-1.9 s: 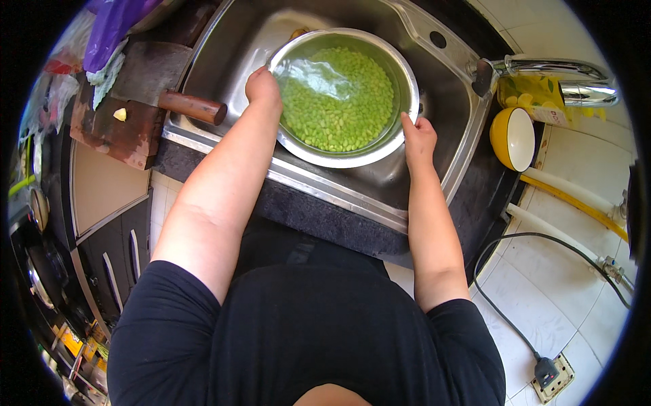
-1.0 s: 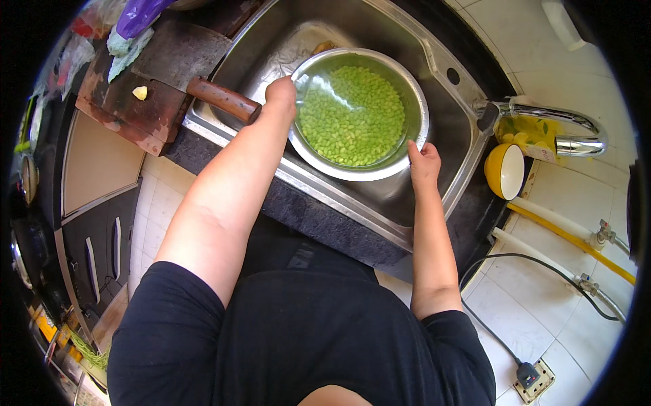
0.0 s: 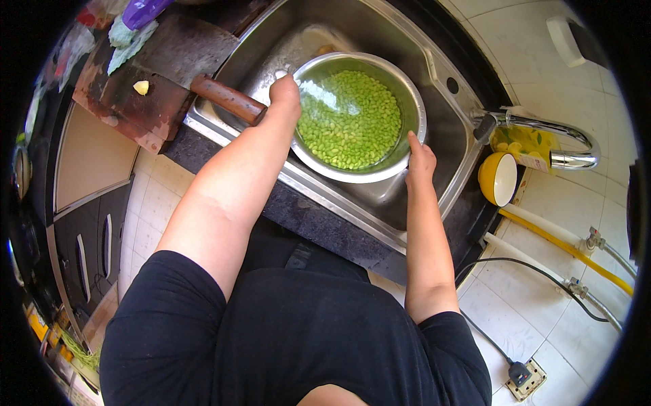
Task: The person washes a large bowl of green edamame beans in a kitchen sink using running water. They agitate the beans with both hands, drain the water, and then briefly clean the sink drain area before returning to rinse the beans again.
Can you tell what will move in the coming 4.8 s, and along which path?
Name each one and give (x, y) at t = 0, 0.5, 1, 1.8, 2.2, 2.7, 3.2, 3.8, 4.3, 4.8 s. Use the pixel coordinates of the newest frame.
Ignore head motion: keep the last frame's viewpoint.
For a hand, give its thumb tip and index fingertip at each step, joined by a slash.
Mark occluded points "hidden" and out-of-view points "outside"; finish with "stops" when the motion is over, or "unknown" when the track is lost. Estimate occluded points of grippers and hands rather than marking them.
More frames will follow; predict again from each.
steel bowl of green edamame beans: (355, 118) (355, 117) (361, 120) (367, 117) stops
right hand: (411, 135)/(407, 144) (409, 138)/(407, 139) (416, 143)/(414, 145) (423, 141)/(420, 147) (423, 142)/(419, 148) stops

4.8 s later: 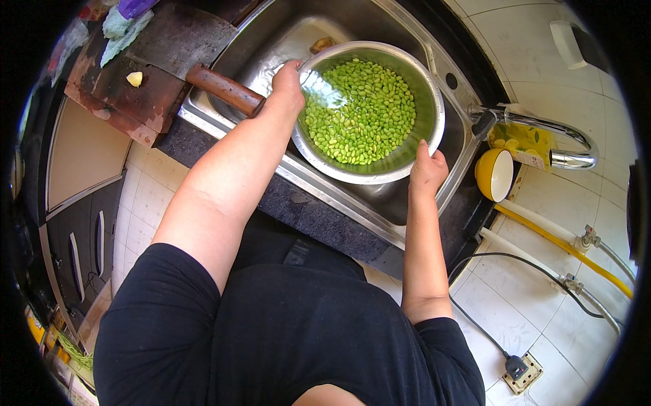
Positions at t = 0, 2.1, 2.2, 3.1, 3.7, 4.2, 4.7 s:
left hand: (296, 61)/(302, 63) (304, 71)/(299, 66) (304, 72)/(299, 67) (294, 76)/(300, 68) stops

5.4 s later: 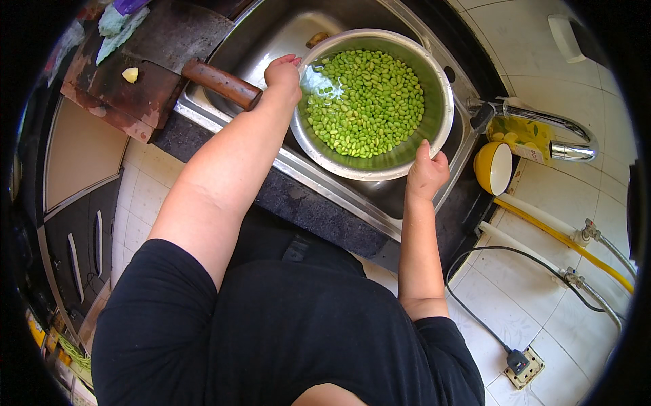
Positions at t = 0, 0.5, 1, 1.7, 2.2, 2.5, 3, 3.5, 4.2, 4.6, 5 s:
right hand: (425, 141)/(420, 145) (426, 142)/(421, 144) (427, 143)/(424, 142) (430, 141)/(425, 143) (435, 142)/(431, 141) (436, 141)/(433, 141) (441, 139)/(435, 142) (441, 139)/(435, 139) (441, 139)/(434, 147) (440, 141)/(434, 141) (439, 142)/(433, 140)

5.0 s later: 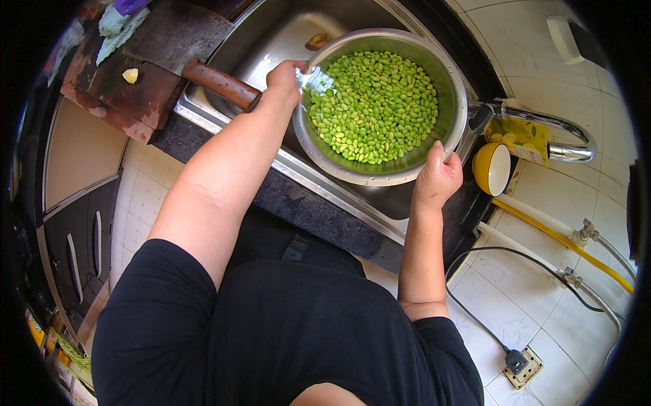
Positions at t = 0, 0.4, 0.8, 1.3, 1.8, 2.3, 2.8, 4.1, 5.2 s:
steel bowl of green edamame beans: (379, 107) (380, 107) (380, 106) (381, 106) (381, 106) (371, 107) (356, 115) (399, 156) (454, 234)
left hand: (297, 64)/(304, 63) (297, 64)/(304, 63) (297, 63)/(304, 62) (297, 61)/(304, 61) (297, 60)/(305, 60) (300, 56)/(307, 57) (353, 113)/(342, 86) (333, 135)/(331, 129) (184, 110)/(189, 100)
right hand: (438, 143)/(432, 141) (438, 144)/(431, 141) (438, 143)/(432, 141) (437, 145)/(430, 144) (438, 146)/(431, 147) (418, 146)/(416, 151) (397, 152)/(407, 158) (424, 208)/(425, 193) (435, 274)/(442, 273)

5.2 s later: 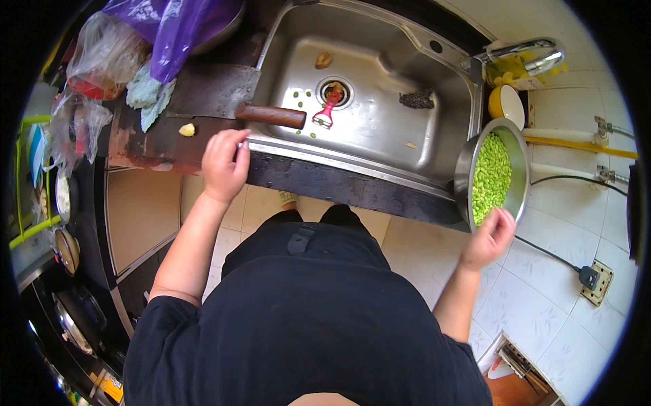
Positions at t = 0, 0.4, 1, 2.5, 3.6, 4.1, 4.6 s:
red vegetable peeler: (327, 112) (320, 112) (334, 110) (340, 91) stops
small handful of edamame beans: (302, 100) (302, 100) (302, 100) (302, 114) (314, 106) (311, 113) (314, 130)
left hand: (247, 143)/(249, 134) (238, 143)/(238, 136) stops
right hand: (489, 211)/(494, 209) (327, 105)/(330, 105) (342, 117)/(344, 117) (297, 108)/(304, 105) (306, 103)/(305, 108) (308, 122)/(311, 116) (311, 136)/(315, 133)

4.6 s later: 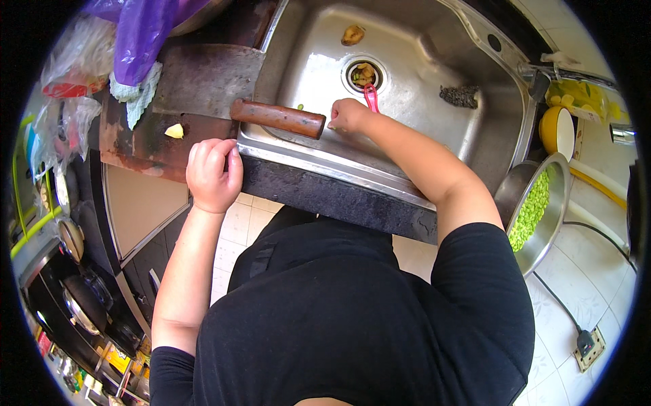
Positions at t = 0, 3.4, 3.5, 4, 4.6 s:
small handful of edamame beans: (336, 121) (453, 91) (561, 176) hidden hidden
right hand: (332, 125)/(337, 121) (465, 73)/(455, 90) (587, 165)/(570, 172) (512, 128)/(512, 127) (362, 77)/(364, 80)

